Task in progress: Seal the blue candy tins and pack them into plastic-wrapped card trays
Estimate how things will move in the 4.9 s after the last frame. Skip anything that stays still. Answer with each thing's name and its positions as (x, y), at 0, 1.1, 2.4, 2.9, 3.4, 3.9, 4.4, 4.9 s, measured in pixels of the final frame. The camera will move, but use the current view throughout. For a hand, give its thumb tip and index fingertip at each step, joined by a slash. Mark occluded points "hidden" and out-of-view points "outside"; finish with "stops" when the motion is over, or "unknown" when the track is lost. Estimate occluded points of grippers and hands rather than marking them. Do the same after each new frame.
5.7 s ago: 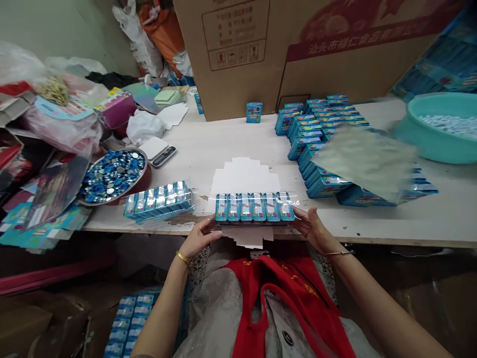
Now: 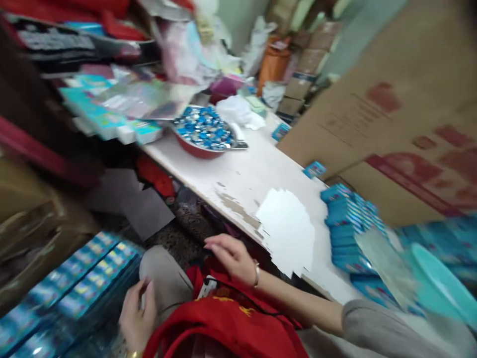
white and teal folding card tray: (287, 231) (351, 241) (340, 237) (343, 223) (355, 229) (349, 230) (340, 226) (349, 226)
left hand: (168, 272)/(165, 262) (323, 261)/(310, 248) (313, 254)/(305, 252) (317, 253)/(309, 252) (324, 245)/(326, 226) (317, 256)/(329, 230) (316, 253)/(321, 246) (313, 256)/(315, 249)
right hand: (214, 250)/(205, 250) (334, 268)/(326, 261) (322, 270)/(313, 260) (320, 262)/(316, 249) (321, 264)/(316, 248) (314, 259)/(308, 249) (315, 259)/(305, 257) (332, 253)/(348, 243)

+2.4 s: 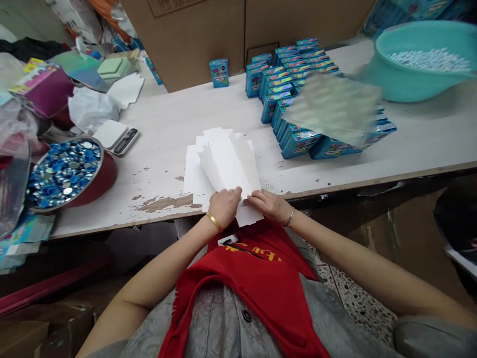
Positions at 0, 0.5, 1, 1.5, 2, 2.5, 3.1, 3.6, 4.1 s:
white and teal folding card tray: (230, 174) (225, 156) (233, 155) (228, 161) (229, 158) (229, 155) (232, 182) (232, 182) (231, 172)
left hand: (238, 198)/(236, 198) (233, 199)/(234, 199) (230, 190)/(219, 171) (233, 203)/(215, 178) (239, 195)/(246, 179) (241, 198)/(246, 185) (222, 175)/(226, 170) (224, 170)/(225, 171) (219, 167)/(224, 161)
right hand: (256, 202)/(246, 199) (249, 197)/(238, 190) (251, 199)/(238, 190) (245, 199)/(236, 193) (247, 197)/(242, 200) (252, 181)/(259, 158) (248, 187)/(241, 177) (249, 175)/(245, 175) (249, 158)/(242, 161)

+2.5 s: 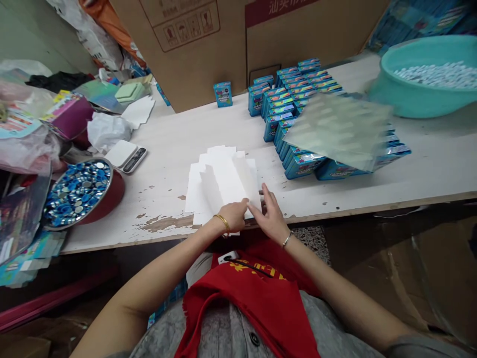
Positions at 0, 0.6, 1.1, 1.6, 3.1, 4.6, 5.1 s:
white and teal folding card tray: (230, 183) (234, 210) (235, 209) (234, 199) (233, 185) (231, 196) (233, 191)
left hand: (244, 223)/(249, 208) (226, 198)/(230, 192) (228, 192)/(229, 192) (222, 189)/(228, 183) (226, 199)/(224, 201) (230, 228)/(227, 226) (233, 228)/(235, 214)
right hand: (256, 206)/(262, 183) (252, 212)/(244, 200) (253, 197)/(250, 197) (253, 181)/(246, 182) (240, 200)/(248, 198) (253, 225)/(244, 222) (250, 224)/(241, 220)

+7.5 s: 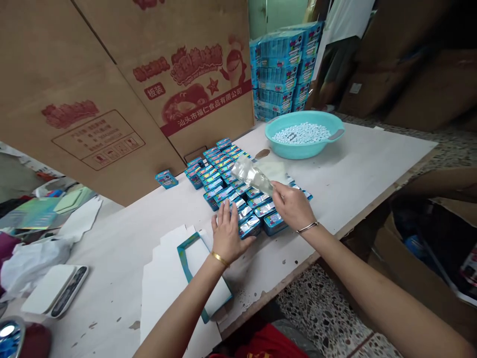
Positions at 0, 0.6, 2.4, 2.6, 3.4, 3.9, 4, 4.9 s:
stack of clear plastic sleeves: (259, 175) (262, 183) hidden (148, 237) (153, 234) stops
bunch of three blue candy tins: (244, 218) (248, 218) (191, 244) (187, 238) stops
left hand: (252, 238)/(237, 205) (255, 240)/(248, 200) (197, 267)/(192, 231) (200, 261)/(194, 232) (239, 218)/(214, 187) (226, 218)/(217, 191) (226, 218)/(217, 189) (224, 224)/(211, 191)
right hand: (273, 193)/(266, 187) (268, 208)/(261, 201) unknown

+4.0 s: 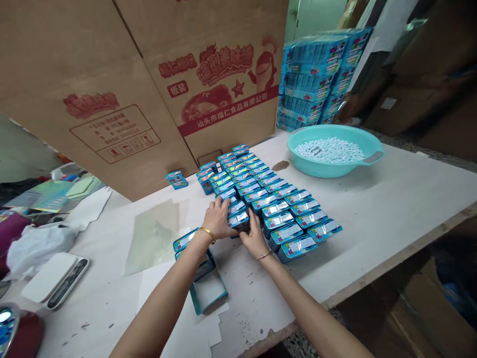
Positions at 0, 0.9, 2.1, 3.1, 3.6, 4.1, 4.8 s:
white and teal folding card tray: (205, 282) (205, 282) (205, 282) (205, 282) (205, 282) (205, 282) (213, 306)
bunch of three blue candy tins: (189, 248) (189, 248) (189, 248) (193, 255) (196, 258) (190, 250) (194, 247)
bunch of three blue candy tins: (236, 214) (230, 221) (189, 315) (179, 356) outside (178, 356) (200, 297)
left hand: (237, 234)/(230, 200) (234, 240)/(223, 201) (194, 357)/(167, 278) outside/(181, 301) outside/(188, 307) outside/(175, 303) (202, 320)/(189, 265)
right hand: (242, 233)/(246, 209) (242, 212)/(232, 203) (214, 289)/(210, 273) unknown

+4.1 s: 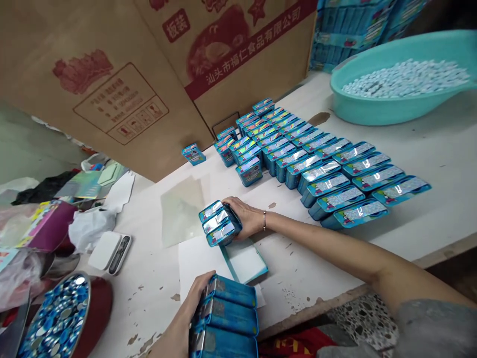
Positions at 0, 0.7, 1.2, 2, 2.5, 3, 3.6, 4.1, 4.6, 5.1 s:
white and teal folding card tray: (241, 256) (250, 273) (249, 279) (249, 279) (249, 279) (249, 279) (249, 279) (246, 277) (244, 275) outside
bunch of three blue candy tins: (218, 223) (222, 219) (220, 220) (220, 220) (220, 220) (220, 220) (220, 220) (221, 218) (221, 216) (147, 343)
bunch of three blue candy tins: (225, 320) (239, 269) (245, 260) (235, 275) (235, 275) (235, 275) (235, 275) (234, 266) (234, 259) outside
single clear plastic sleeve: hidden hidden hidden hidden (185, 214) (209, 296) outside (270, 250) (271, 256) (219, 257)
left hand: outside/(213, 273) (244, 289)/(223, 239) (259, 281)/(239, 235) (204, 237)/(201, 220) (184, 220)/(183, 226) (198, 300)/(194, 327) outside unknown
right hand: (234, 240)/(220, 205) (237, 238)/(223, 199) (242, 225)/(227, 199) (285, 253)/(275, 230) (299, 258)/(293, 246) outside/(220, 333) unknown

